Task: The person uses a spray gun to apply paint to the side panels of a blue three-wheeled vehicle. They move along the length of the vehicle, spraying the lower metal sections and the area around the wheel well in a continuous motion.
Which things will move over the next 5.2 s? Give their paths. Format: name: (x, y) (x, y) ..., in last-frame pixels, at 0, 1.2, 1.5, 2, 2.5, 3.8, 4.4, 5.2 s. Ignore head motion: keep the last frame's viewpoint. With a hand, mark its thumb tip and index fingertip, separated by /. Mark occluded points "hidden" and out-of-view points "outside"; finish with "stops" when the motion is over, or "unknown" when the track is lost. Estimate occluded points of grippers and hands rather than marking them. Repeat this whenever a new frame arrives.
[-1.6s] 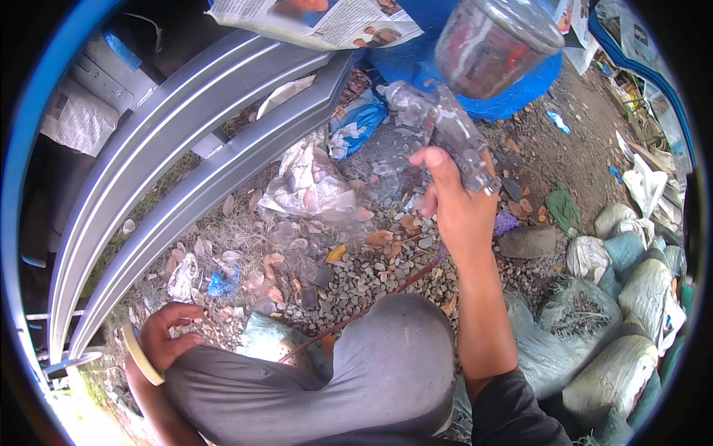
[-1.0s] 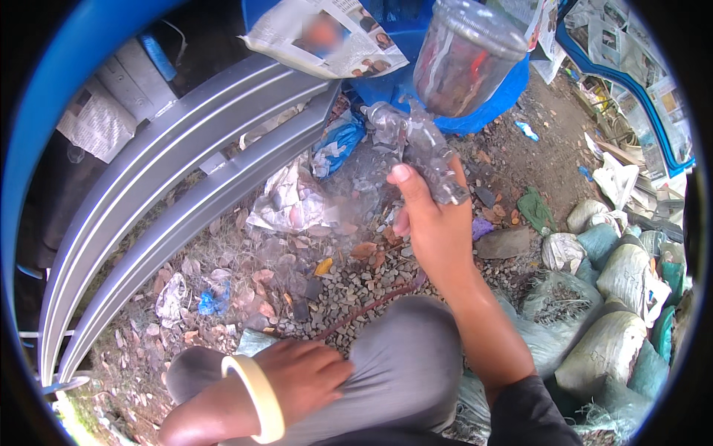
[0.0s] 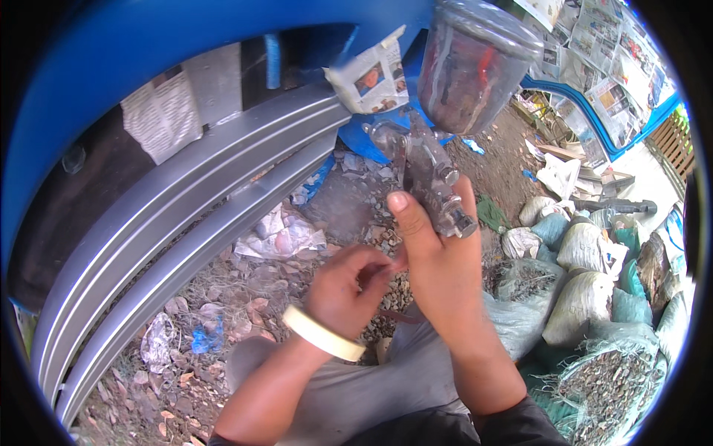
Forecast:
metal spray gun with paint cup: (432, 145) (397, 106) (382, 144) (415, 173) (447, 170) (385, 199) (203, 323) (320, 164)
left hand: (385, 274)/(383, 268) (392, 271)/(394, 263) (388, 296)/(388, 293) (377, 330)/(378, 323) (383, 345)/(384, 336) (509, 396)/(501, 386) (492, 406)/(487, 400) (498, 431)/(501, 417)
right hand: (393, 197)/(414, 184) (356, 149)/(374, 161) (350, 193)/(354, 204) (390, 232)/(388, 215) (427, 212)/(421, 202) (365, 246)/(367, 237) (227, 388)/(226, 351) (338, 261)/(360, 207)

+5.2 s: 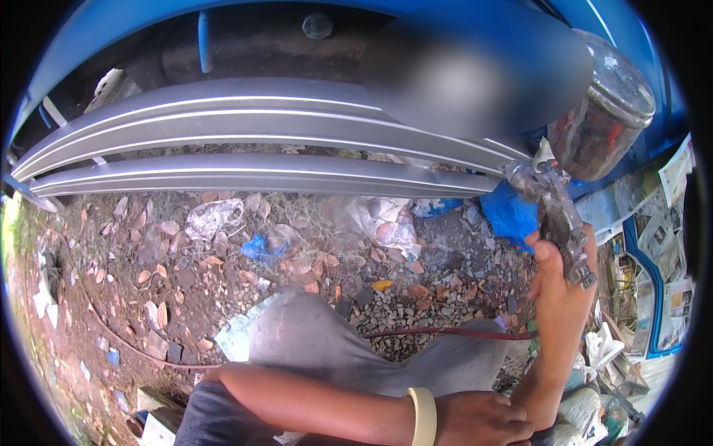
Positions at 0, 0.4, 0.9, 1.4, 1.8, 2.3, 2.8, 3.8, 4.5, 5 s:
metal spray gun with paint cup: (555, 187) (523, 172) (285, 129) (300, 173) (449, 216) (466, 230) (450, 235) (355, 206) (109, 157) (117, 159)
left hand: outside/(511, 444) outside outside outside (397, 342)/(386, 327) (421, 352)/(426, 348) (403, 343)/(405, 302) (428, 430)/(449, 424) outside outside
right hand: (535, 240)/(549, 225) (506, 231)/(529, 212) (287, 213)/(328, 148) (308, 264)/(338, 208) (431, 297)/(435, 253) (443, 296)/(441, 262) (411, 289)/(423, 267) (324, 271)/(350, 245) (109, 215)/(125, 190) (116, 232)/(140, 189)

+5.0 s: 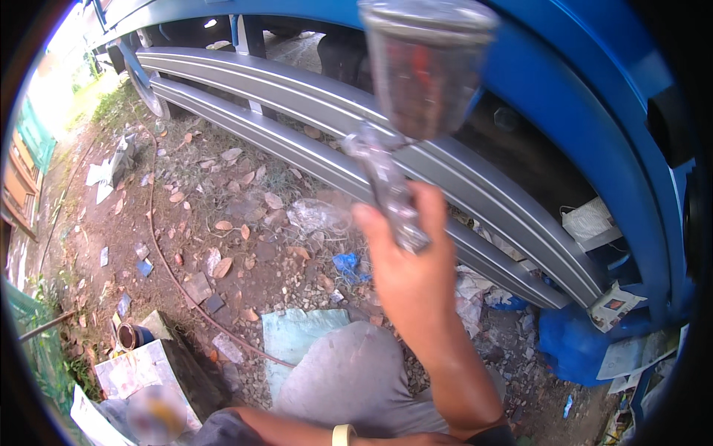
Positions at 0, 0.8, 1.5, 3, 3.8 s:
metal spray gun with paint cup: (390, 156) (521, 308) (492, 266) (524, 291) (431, 261)
right hand: (356, 212)/(393, 194) (503, 344)/(518, 320) (483, 303)/(501, 285) (519, 331)/(536, 315) (436, 307)/(450, 274)

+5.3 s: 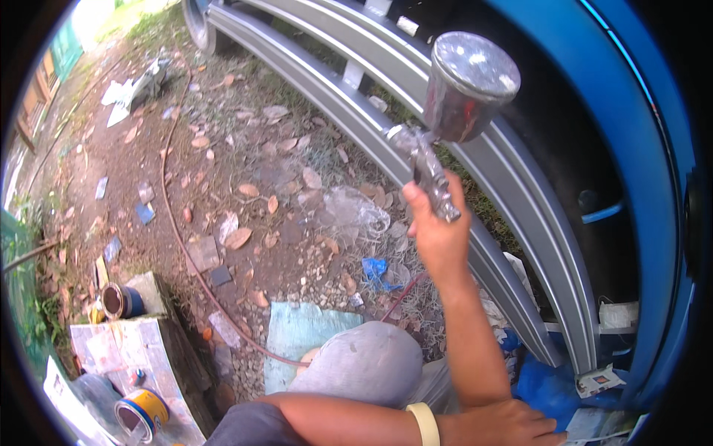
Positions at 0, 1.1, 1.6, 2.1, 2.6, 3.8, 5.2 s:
metal spray gun with paint cup: (429, 151) (525, 87) (510, 71) (512, 71) (511, 70) (490, 64) (517, 74)
left hand: outside/(553, 442) outside stops
right hand: (408, 186)/(420, 169) (540, 77)/(516, 78) (523, 53)/(498, 55) (504, 60)/(483, 73) (524, 53)/(500, 61) (489, 49)/(471, 59) (510, 60)/(488, 71)

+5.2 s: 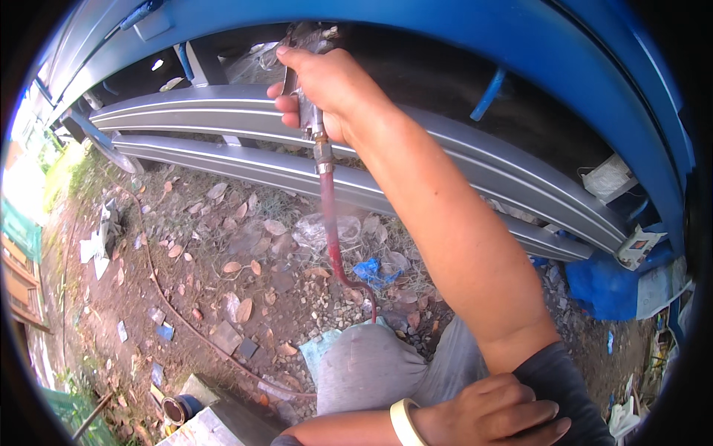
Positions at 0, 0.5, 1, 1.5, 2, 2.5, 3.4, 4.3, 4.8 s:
metal spray gun with paint cup: (303, 50) (311, 64) (311, 203) (540, 286) (583, 298) (606, 306) (624, 300) (618, 292) (619, 292)
left hand: (552, 420)/(565, 422) (547, 426)/(565, 423) (549, 432)/(572, 422) (546, 419)/(561, 414) (556, 379)/(559, 374) (553, 397)/(557, 390) (565, 388)/(575, 368) (567, 365)/(572, 356) (570, 364)/(574, 356)
right hand: (283, 49)/(282, 71) (304, 67)/(274, 90) (335, 270)/(321, 270) (547, 334)/(539, 303) (577, 334)/(575, 307) (592, 342)/(596, 316) (621, 325)/(614, 315) (610, 316)/(607, 306) (613, 320)/(612, 308)

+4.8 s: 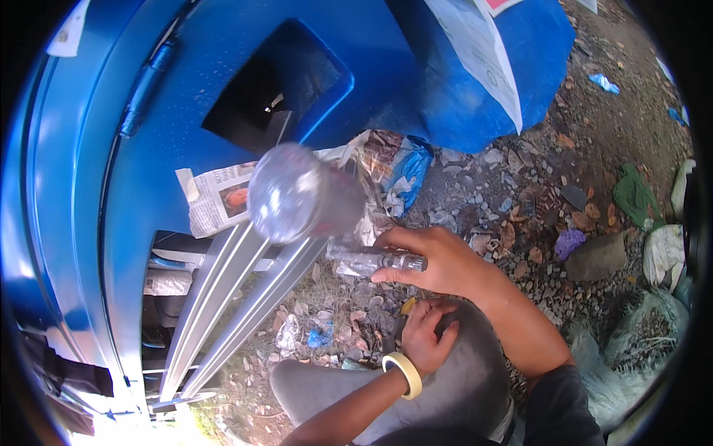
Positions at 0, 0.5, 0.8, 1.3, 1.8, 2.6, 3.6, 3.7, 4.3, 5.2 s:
metal spray gun with paint cup: (340, 240) (215, 256) (211, 263) (216, 260) (268, 249) (350, 239) (272, 308) (258, 319) (190, 319) (193, 334)
left hand: (454, 323)/(453, 307) (459, 322)/(453, 300) (457, 323)/(453, 305) (461, 321)/(455, 299) (465, 312)/(459, 291) (466, 313)/(456, 291) (349, 392)/(355, 369) (341, 390)/(345, 369) (321, 394)/(323, 382) (329, 399)/(331, 390)
right hand: (380, 279)/(384, 245) (258, 295)/(258, 258) (272, 281)/(245, 257) (255, 283)/(253, 253) (311, 299)/(298, 251) (365, 289)/(379, 260) (276, 347)/(302, 330) (261, 354)/(286, 338) (200, 333)/(221, 323) (191, 324)/(206, 315)

